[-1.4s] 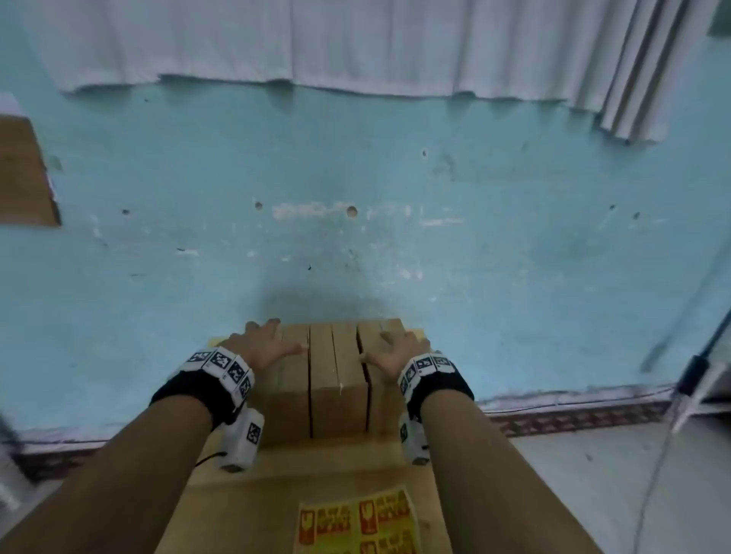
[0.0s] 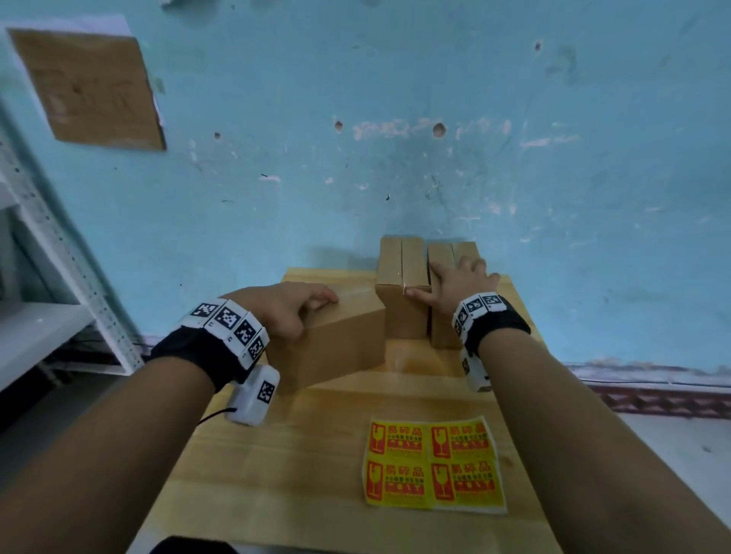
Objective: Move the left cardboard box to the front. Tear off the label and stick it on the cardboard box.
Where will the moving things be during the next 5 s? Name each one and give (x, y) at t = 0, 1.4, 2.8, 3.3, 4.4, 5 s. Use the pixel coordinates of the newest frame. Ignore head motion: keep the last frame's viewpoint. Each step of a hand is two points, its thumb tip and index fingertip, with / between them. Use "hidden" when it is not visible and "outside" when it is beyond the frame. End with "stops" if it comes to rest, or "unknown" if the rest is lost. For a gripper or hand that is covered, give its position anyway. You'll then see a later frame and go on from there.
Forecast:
brown cardboard box: (331, 338) (408, 345) (401, 339) (392, 343) stops
sheet of yellow fragile stickers: (433, 464) (430, 462) (402, 418) (385, 403) (371, 408) (388, 405)
yellow fragile label: (461, 439) (461, 439) (430, 388) (416, 365) (398, 369) (390, 376)
left hand: (292, 335)/(335, 302) (382, 350)/(414, 311) (390, 315)/(410, 303) (416, 380)/(408, 373) (387, 372)/(394, 381) (374, 376)/(384, 371)
right hand: (406, 294)/(433, 267) (467, 444)/(485, 451) (453, 380)/(445, 392) (428, 360)/(412, 371) (411, 366)/(404, 377) (433, 357)/(429, 368)

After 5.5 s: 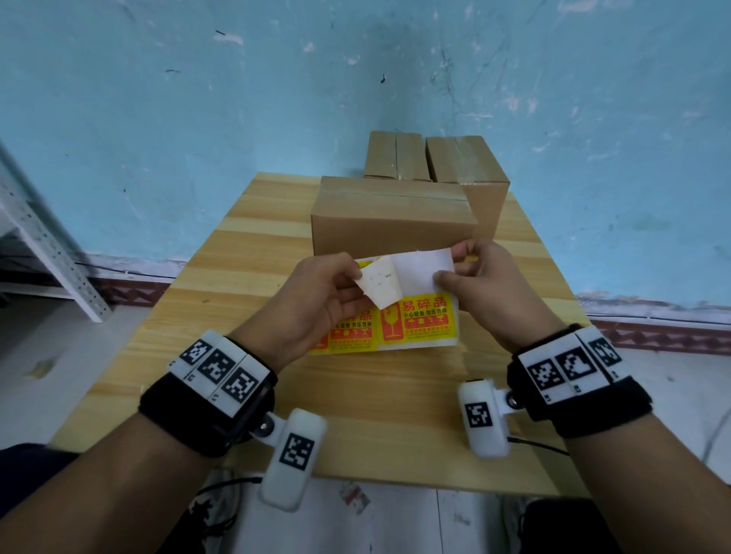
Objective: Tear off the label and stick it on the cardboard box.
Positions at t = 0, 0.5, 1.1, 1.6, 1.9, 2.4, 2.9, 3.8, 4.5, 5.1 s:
brown cardboard box: (393, 219) (393, 219) (393, 219) (393, 219) (393, 219) (393, 219) (393, 219) (394, 226) (393, 250) (403, 246)
sheet of yellow fragile stickers: (386, 311) (397, 314) (402, 338) (399, 361) stops
yellow fragile label: (380, 282) (370, 288) (377, 286) (388, 311) (385, 316) (404, 282) (397, 268) (395, 260) (394, 250) (399, 240)
left hand: (360, 276)/(367, 279) (347, 274)/(344, 279) (354, 277)/(353, 280) (394, 289)/(387, 300) (399, 298)/(380, 294) (377, 290)/(366, 255) (371, 273)/(354, 251) (366, 257)/(364, 254) (367, 243)/(362, 247) (369, 230)/(367, 234)
right hand: (437, 278)/(443, 263) (448, 282)/(451, 260) (439, 306)/(452, 290) (395, 274)/(404, 280) (397, 312)/(404, 281) (423, 283)/(434, 263) (421, 264)/(423, 267) (420, 261)/(420, 261) (422, 247)/(424, 252) (433, 237)/(436, 242)

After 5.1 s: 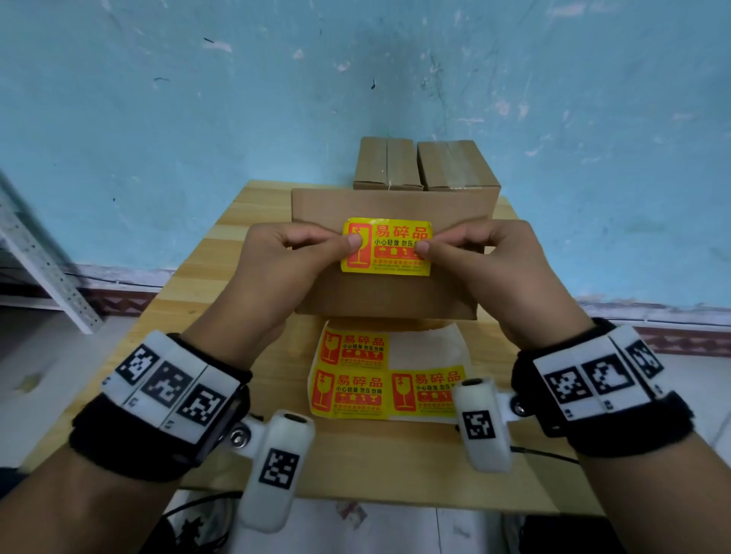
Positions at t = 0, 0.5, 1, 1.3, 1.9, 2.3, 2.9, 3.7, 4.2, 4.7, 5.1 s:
brown cardboard box: (391, 254) (392, 264) (391, 267) (389, 266) (396, 269) (390, 267) stops
yellow fragile label: (387, 247) (388, 262) (386, 266) (385, 263) (393, 264) (387, 260) stops
left hand: (356, 237)/(354, 241) (360, 254)/(354, 258) (360, 251)/(353, 259) (360, 248)/(346, 269) (365, 247)/(318, 296) (349, 235)/(315, 278) (362, 267)/(309, 295) (355, 279)/(300, 294) (354, 252)/(292, 288) stops
right hand: (421, 244)/(425, 249) (417, 255)/(420, 264) (413, 252)/(418, 268) (417, 252)/(472, 296) (419, 242)/(479, 284) (433, 237)/(488, 283) (405, 278)/(458, 296) (421, 274)/(463, 289) (424, 277)/(461, 288) (424, 273)/(460, 285) (428, 270)/(460, 287)

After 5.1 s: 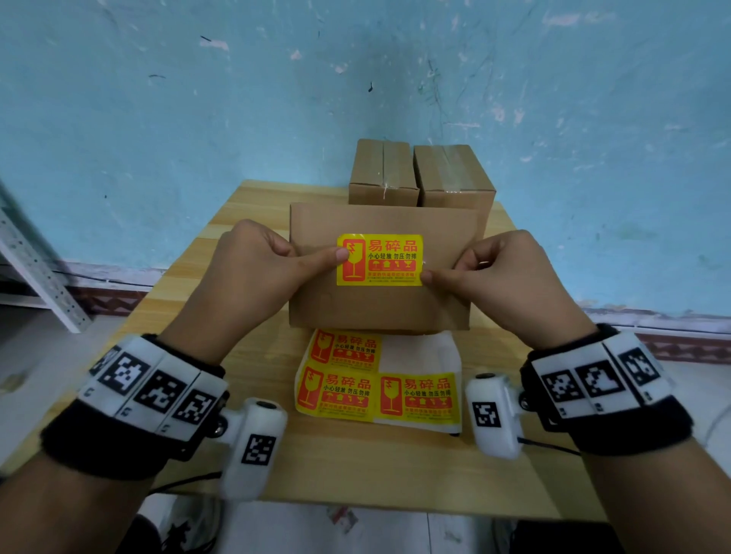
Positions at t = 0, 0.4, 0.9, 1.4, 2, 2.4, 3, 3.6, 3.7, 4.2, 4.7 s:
left hand: (346, 251)/(288, 289) (346, 251)/(289, 290) (345, 253)/(289, 293) (347, 252)/(290, 291) (346, 249)/(282, 286) (348, 250)/(283, 289) (344, 246)/(280, 288) (341, 243)/(283, 288) (341, 244)/(283, 287) (351, 250)/(288, 289) (336, 232)/(279, 283)
right hand: (423, 273)/(454, 290) (430, 252)/(463, 288) (430, 258)/(463, 287) (430, 265)/(470, 292) (414, 262)/(425, 257) (422, 252)/(426, 265) (435, 251)/(434, 270) (449, 240)/(433, 257) (450, 241)/(434, 259) (410, 252)/(458, 261) (408, 257)/(464, 270)

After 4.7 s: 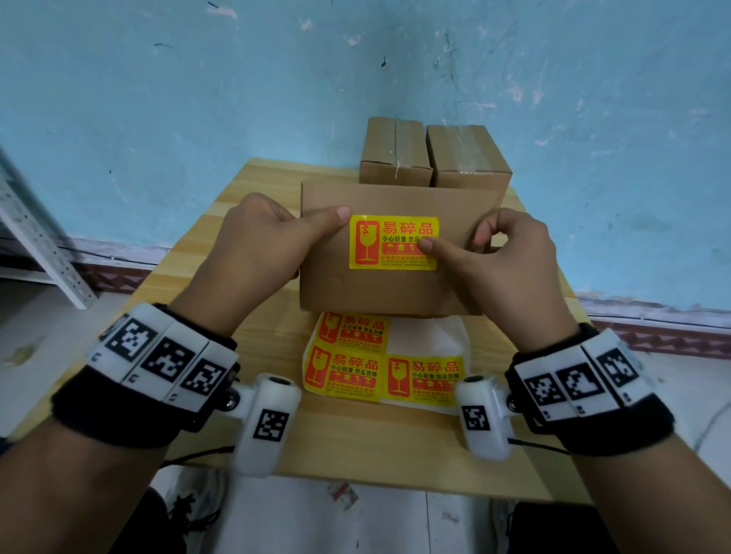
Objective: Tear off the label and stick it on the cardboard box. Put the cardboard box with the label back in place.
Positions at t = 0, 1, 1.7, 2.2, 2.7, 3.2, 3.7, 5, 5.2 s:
brown cardboard box: (394, 249) (393, 249) (395, 245) (386, 252) (384, 251) (401, 244) (377, 234) (286, 247) (284, 221)
yellow fragile label: (394, 242) (395, 240) (394, 240) (384, 244) (384, 244) (402, 247) (381, 252) (330, 236) (325, 208)
left hand: (349, 208)/(290, 259) (360, 264)/(301, 273) (358, 244)/(300, 268) (353, 216)/(304, 249) (338, 219)/(302, 248) (340, 217)/(297, 165) (294, 253)/(310, 166) (272, 282)/(279, 221) (274, 243)/(269, 212)
right hand: (422, 237)/(479, 252) (414, 261)/(474, 253) (428, 263)/(476, 256) (427, 272)/(478, 263) (428, 272)/(479, 263) (441, 270)/(486, 251) (439, 278)/(453, 261) (406, 305)/(395, 246) (405, 303)/(397, 249)

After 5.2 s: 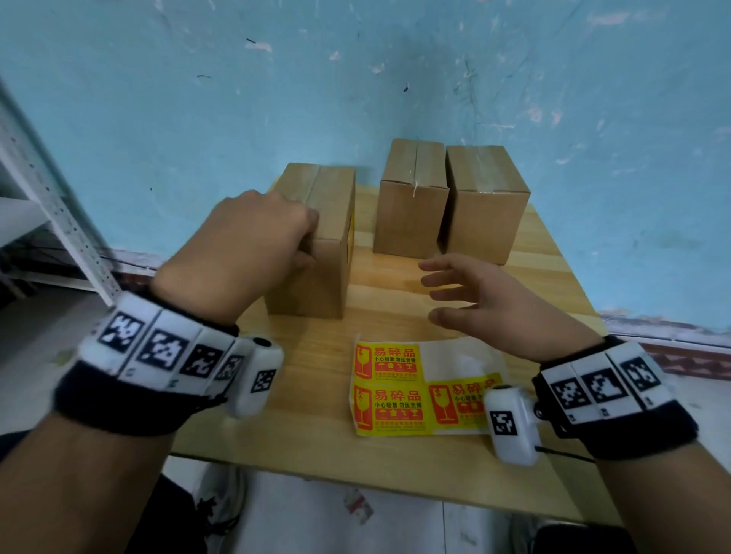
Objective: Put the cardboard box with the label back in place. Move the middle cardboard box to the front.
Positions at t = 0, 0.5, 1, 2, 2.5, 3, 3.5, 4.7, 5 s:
brown cardboard box: (315, 240) (330, 202) (335, 186) (330, 176) stops
brown cardboard box: (411, 200) (411, 200) (411, 200) (419, 211) (411, 256) (435, 253) (424, 243) stops
sheet of yellow fragile stickers: (426, 387) (426, 387) (426, 387) (426, 387) (426, 387) (426, 387) (427, 388) (419, 339) (421, 336)
left hand: (303, 258)/(299, 230) (318, 218)/(322, 177) (325, 216)/(321, 168) (448, 210)/(418, 187) (345, 265)/(376, 215) (342, 246)/(399, 211) (377, 311)/(351, 318) (414, 296)/(403, 282) (413, 282)/(410, 293)
right hand: (425, 317)/(417, 266) (441, 307)/(433, 261) (468, 295)/(464, 276) (494, 279)/(486, 266) (491, 290)/(483, 279) (491, 289)/(478, 259) (472, 347)/(478, 348) (424, 295)/(420, 306) (425, 294)/(415, 298)

